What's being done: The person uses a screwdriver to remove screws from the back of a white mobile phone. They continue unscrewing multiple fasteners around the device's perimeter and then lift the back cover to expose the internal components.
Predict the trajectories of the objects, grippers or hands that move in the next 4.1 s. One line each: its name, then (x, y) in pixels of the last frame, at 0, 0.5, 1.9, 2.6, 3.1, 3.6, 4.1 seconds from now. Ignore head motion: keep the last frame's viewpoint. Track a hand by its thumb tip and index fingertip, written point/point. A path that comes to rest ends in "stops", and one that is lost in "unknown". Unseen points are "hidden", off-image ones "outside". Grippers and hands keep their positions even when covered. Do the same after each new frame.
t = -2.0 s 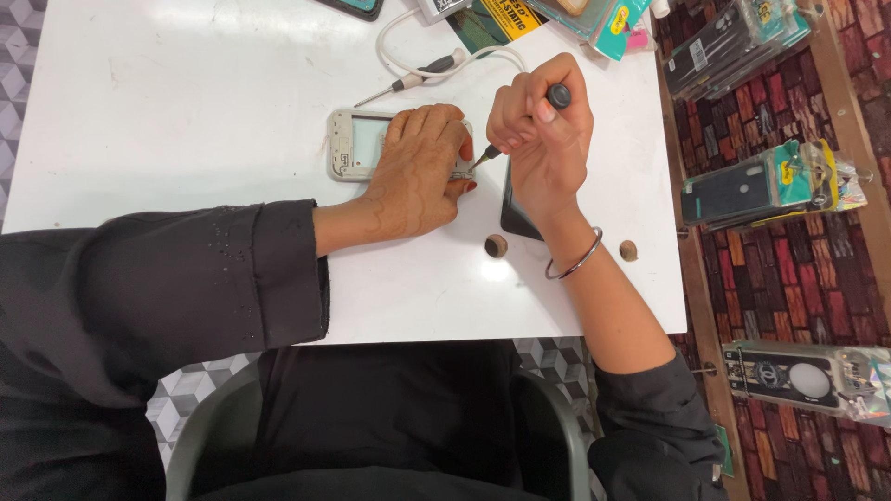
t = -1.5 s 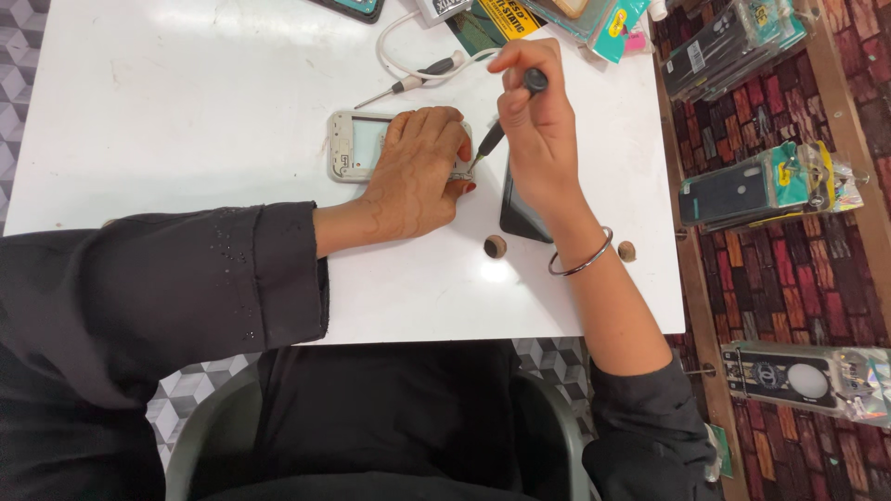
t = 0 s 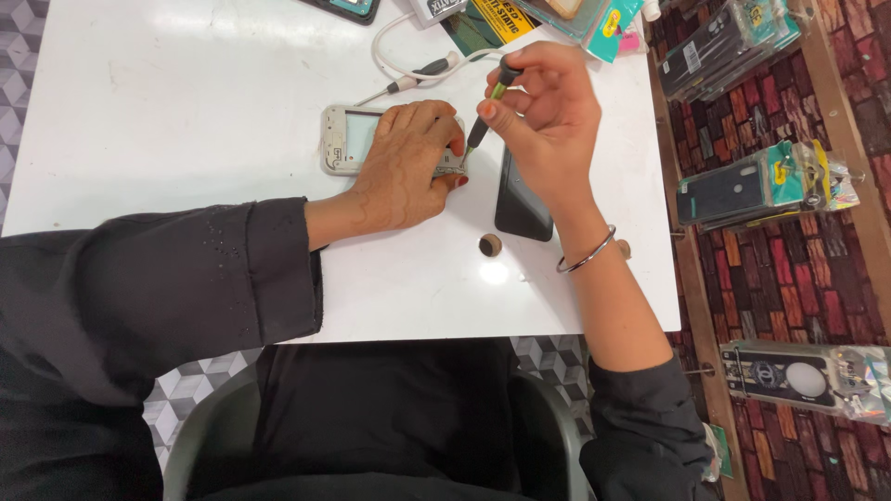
right hand: (484, 110)/(515, 65) (482, 105)/(512, 60) (480, 106)/(509, 58) (486, 111)/(516, 75) (486, 116)/(511, 83) (487, 101)/(521, 63) (491, 99)/(528, 53)

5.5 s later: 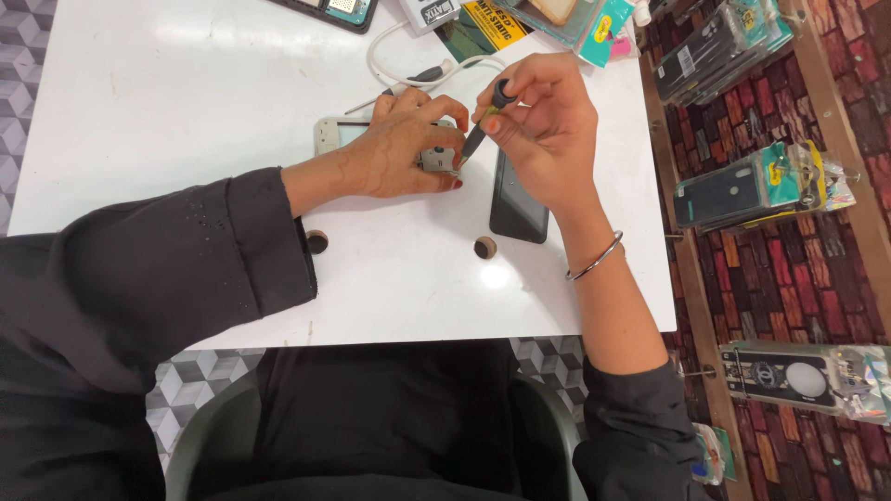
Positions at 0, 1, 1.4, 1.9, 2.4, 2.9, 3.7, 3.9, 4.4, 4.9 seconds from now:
black and green precision screwdriver: (482, 128) (471, 126) (467, 134) (461, 134) (457, 135) (455, 132) (494, 106) (483, 110) (435, 133) (462, 106)
white mobile phone with exposed back: (386, 146) (385, 146) (384, 147) (383, 148) (384, 147) (384, 146) (380, 154) (379, 154) (373, 164) (375, 164)
left hand: (454, 194)/(451, 173) (450, 194)/(448, 174) (452, 195)/(453, 171) (450, 195)/(456, 159) (450, 197)/(449, 171) (449, 195)/(448, 167) (458, 177)/(443, 177) (451, 176)/(443, 176) (429, 167)/(452, 162) (444, 164)/(468, 123)
right hand: (480, 118)/(512, 87) (470, 130)/(495, 88) (461, 135)/(489, 107) (460, 131)/(478, 107) (456, 135)/(468, 102) (458, 133)/(464, 93) (501, 109)/(514, 73) (488, 113)/(489, 89) (468, 141)/(427, 108) (483, 120)/(439, 81)

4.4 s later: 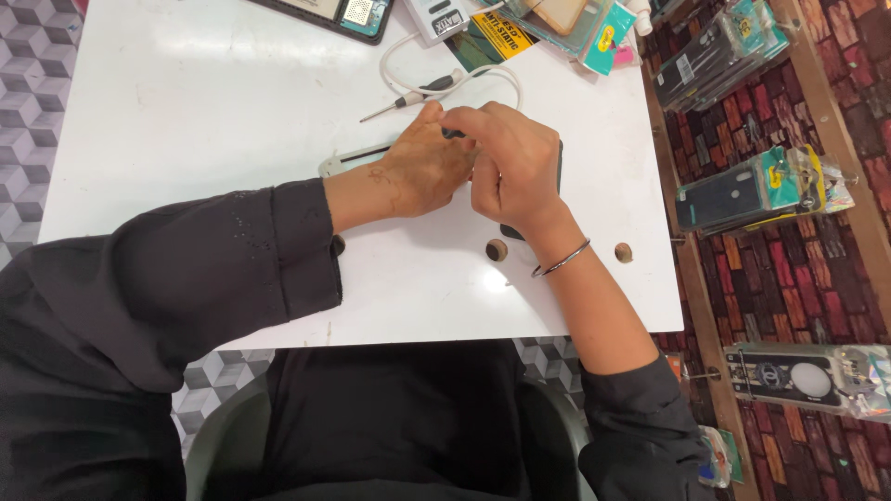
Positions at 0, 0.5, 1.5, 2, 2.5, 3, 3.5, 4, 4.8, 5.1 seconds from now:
black and green precision screwdriver: (459, 141) (485, 115) (520, 133) (516, 137) (564, 146) (576, 144) (628, 81) (582, 89) (531, 126) (529, 128)
white mobile phone with exposed back: (391, 170) (396, 169) (402, 176) (402, 176) (403, 186) (433, 215) (440, 211) (432, 200) stops
left hand: (443, 172)/(465, 169) (459, 170)/(484, 131) (476, 124)/(444, 87) (485, 139)/(458, 99) (468, 202)/(476, 169) (465, 156)/(446, 106) (409, 251)/(462, 193) (434, 250)/(471, 177) (441, 246)/(474, 181) (444, 246)/(475, 181)
right hand: (490, 148)/(454, 116) (504, 128)/(464, 92) (472, 118)/(473, 112) (508, 140)/(498, 124) (545, 167)/(558, 162) (551, 159)/(575, 161) (636, 57)/(624, 74) (599, 73)/(672, 35) (528, 113)/(574, 86) (527, 113)/(571, 87)

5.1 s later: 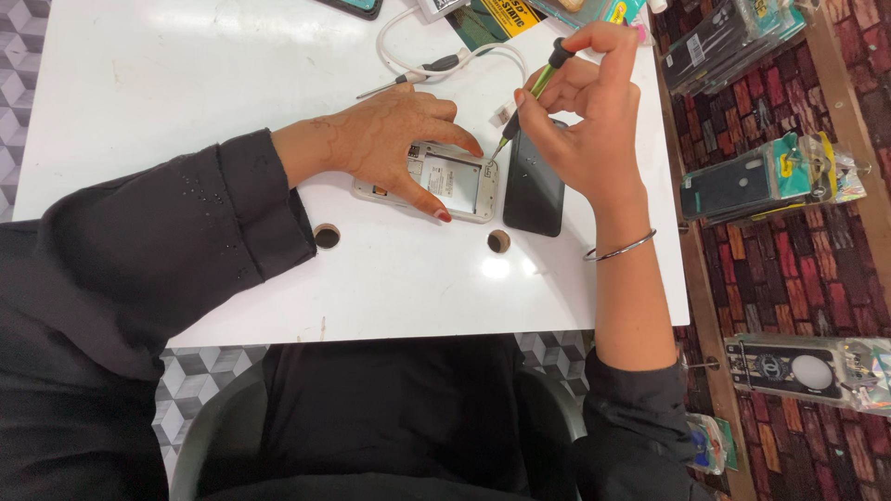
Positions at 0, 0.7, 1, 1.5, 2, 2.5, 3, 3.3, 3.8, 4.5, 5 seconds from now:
black and green precision screwdriver: (526, 103) (523, 106) (522, 112) (528, 116) (527, 82) (517, 80) (489, 86) (509, 83) (521, 85) (511, 91) (517, 83)
left hand: (438, 231)/(471, 163) (437, 228)/(471, 159) (436, 228)/(469, 160) (436, 225)/(468, 159) (441, 217)/(468, 152) (437, 207)/(468, 146) stops
right hand: (525, 87)/(571, 57) (520, 91)/(567, 60) (508, 99)/(559, 69) (544, 97)/(567, 77) (528, 67)/(555, 31) (525, 57)/(542, 16) (465, 101)/(488, 21) (506, 93)/(528, 23) (515, 70)/(553, 24) (501, 84)/(533, 38) (503, 80)/(539, 22)

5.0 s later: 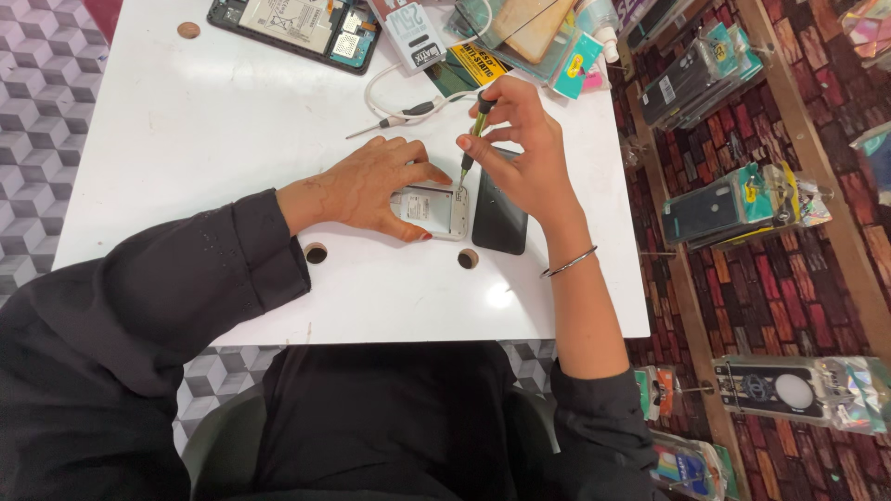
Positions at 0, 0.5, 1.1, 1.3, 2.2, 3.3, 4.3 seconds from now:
black and green precision screwdriver: (473, 142) (476, 140) (478, 135) (477, 137) (462, 181) (469, 171) (468, 175)
white mobile phone with exposed back: (408, 210) (407, 209) (407, 206) (408, 206) (399, 248) stops
left hand: (418, 241)/(443, 188) (416, 243)/(441, 188) (418, 242)/(443, 187) (418, 242)/(442, 187) (427, 281)/(427, 222) stops
right hand: (463, 139)/(487, 97) (461, 134)/(491, 94) (472, 131)/(494, 93) (475, 129)/(496, 96) (464, 181)/(477, 156) (487, 147)/(492, 133) (485, 155)/(495, 141)

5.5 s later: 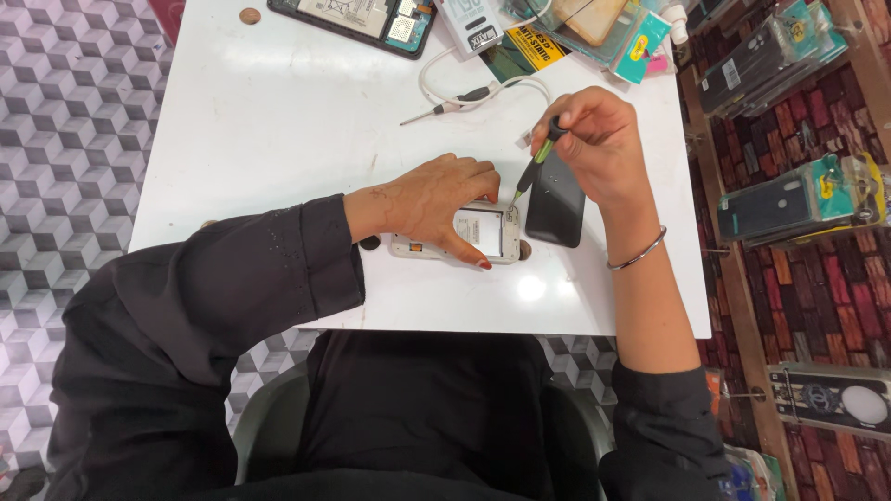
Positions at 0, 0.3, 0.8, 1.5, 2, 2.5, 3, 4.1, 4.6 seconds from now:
right hand: (557, 141)/(566, 126) (548, 141)/(566, 122) (546, 151)/(560, 129) (541, 164)/(564, 137) (542, 158)/(562, 130) (548, 145)/(550, 129) (554, 157)/(565, 138) (548, 155)/(572, 125) (542, 153)/(563, 126)

